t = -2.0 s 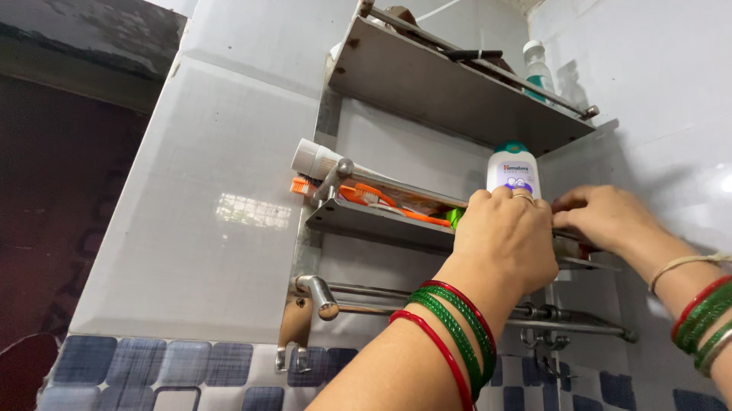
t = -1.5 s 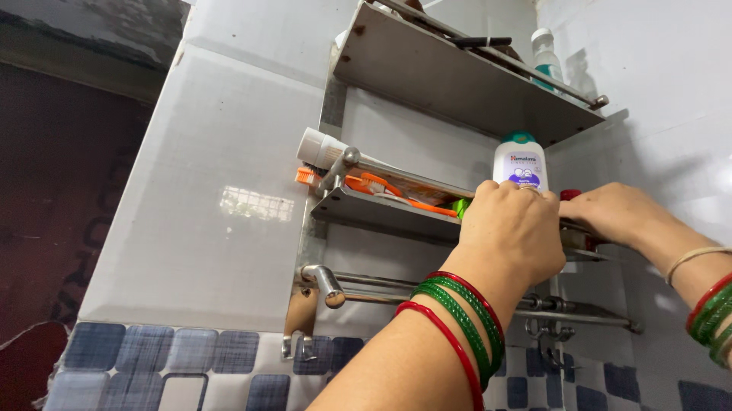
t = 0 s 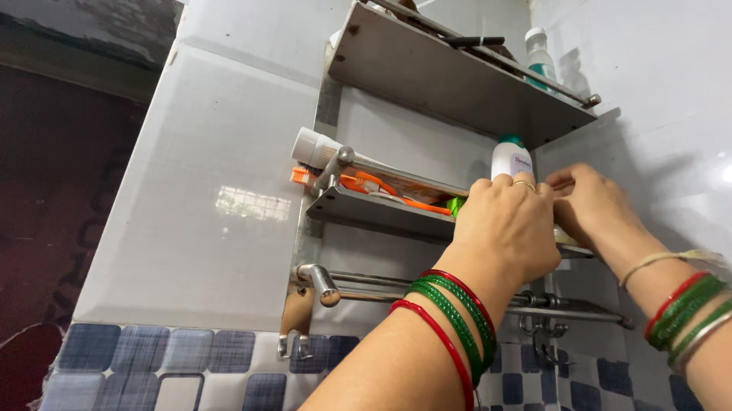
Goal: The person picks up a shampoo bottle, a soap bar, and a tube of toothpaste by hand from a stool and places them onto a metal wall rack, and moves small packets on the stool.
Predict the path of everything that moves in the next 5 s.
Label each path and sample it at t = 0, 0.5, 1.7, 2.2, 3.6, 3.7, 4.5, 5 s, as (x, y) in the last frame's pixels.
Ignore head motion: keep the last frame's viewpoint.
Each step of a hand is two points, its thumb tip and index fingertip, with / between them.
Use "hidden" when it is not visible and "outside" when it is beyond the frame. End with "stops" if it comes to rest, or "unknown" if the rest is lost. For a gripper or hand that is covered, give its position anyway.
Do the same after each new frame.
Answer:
small bottle with red cap: (563, 233) (562, 235) hidden hidden (515, 213) (515, 213) (515, 213) hidden
left hand: (534, 230)/(534, 203) (532, 235)/(530, 217) (441, 200)/(443, 188) (412, 197)/(418, 192) (425, 215)/(419, 195) (431, 219)/(422, 196) unknown
right hand: (541, 193)/(553, 182) (559, 214)/(553, 206) (531, 205)/(538, 207) (491, 192)/(505, 209) (483, 245)/(492, 225) (463, 273)/(480, 235) outside/(598, 381) unknown

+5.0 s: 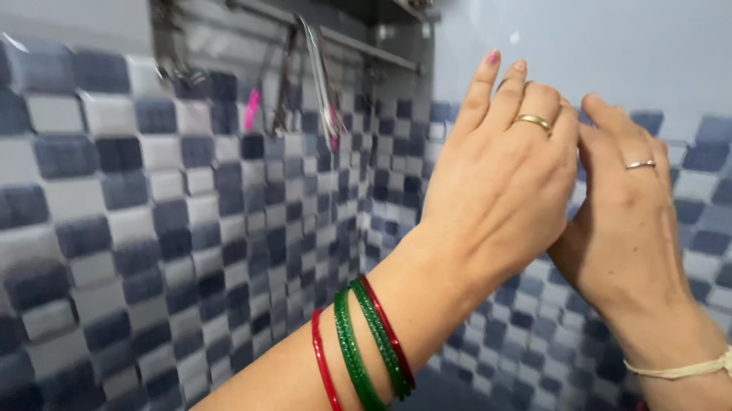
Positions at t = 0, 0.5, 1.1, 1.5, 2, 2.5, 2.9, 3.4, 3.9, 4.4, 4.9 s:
left hand: (549, 148)/(555, 113) (605, 338)/(606, 262) outside/(576, 366) outside/(499, 407) outside outside outside unknown
right hand: (544, 185)/(570, 118) (601, 349)/(621, 267) outside/(594, 368) outside/(529, 409) outside outside outside outside unknown

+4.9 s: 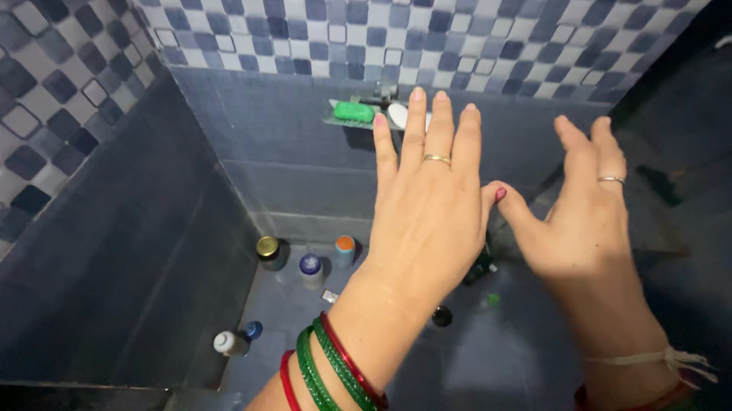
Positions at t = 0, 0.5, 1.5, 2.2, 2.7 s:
strip of small white sachets: (331, 297) (331, 297) (331, 297) (331, 297) (375, 277)
left hand: (501, 184)/(465, 105) (420, 219)/(412, 181) (394, 249)/(382, 230) (389, 286)/(384, 269) (388, 291)/(384, 279)
right hand: (499, 194)/(567, 122) (430, 224)/(446, 185) (396, 250)/(403, 232) (394, 294)/(404, 275) (394, 301)/(394, 281)

